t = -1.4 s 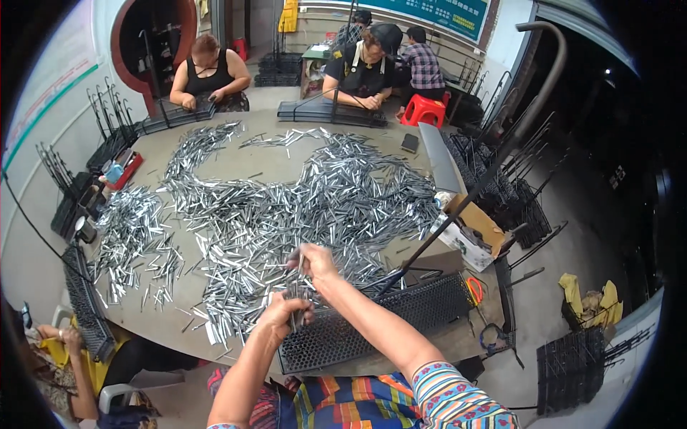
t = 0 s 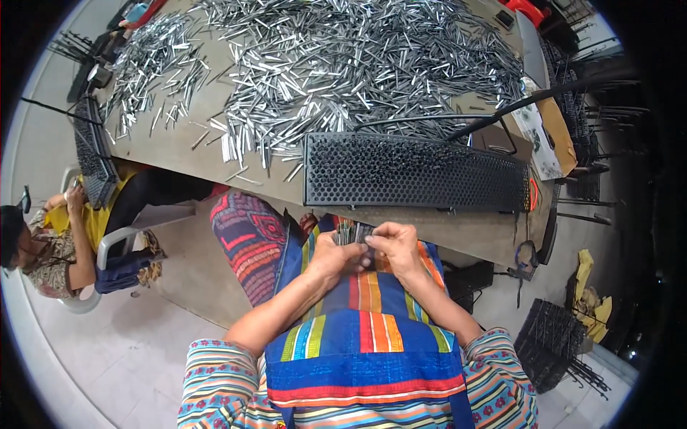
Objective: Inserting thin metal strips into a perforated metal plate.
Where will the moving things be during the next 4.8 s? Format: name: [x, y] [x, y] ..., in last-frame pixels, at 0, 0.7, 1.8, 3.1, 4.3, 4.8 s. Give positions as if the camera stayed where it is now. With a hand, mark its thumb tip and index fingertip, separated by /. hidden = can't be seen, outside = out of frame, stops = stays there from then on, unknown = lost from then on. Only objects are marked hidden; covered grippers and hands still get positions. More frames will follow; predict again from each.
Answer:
bundle of thin metal strips: [352, 235] [347, 239] [327, 217] stops
left hand: [366, 248]/[366, 241] [363, 252]/[364, 245] [344, 226]/[343, 220] stops
right hand: [368, 239]/[370, 239] [366, 237]/[366, 237] [352, 182]/[350, 177] [345, 184]/[344, 178] [353, 200]/[353, 195] [365, 198]/[365, 196]

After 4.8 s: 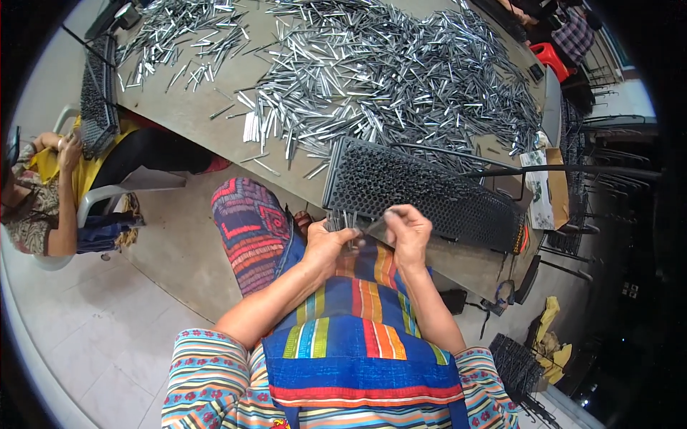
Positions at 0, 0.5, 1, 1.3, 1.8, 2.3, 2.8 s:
thin metal strip: [375, 223] [383, 197] [378, 200] hidden hidden hidden hidden
right hand: [384, 215]/[385, 213] [386, 199]/[387, 194] [382, 206]/[382, 200] [374, 223]/[374, 223] [400, 199]/[400, 196] [393, 209]/[395, 203] [402, 208]/[404, 207]

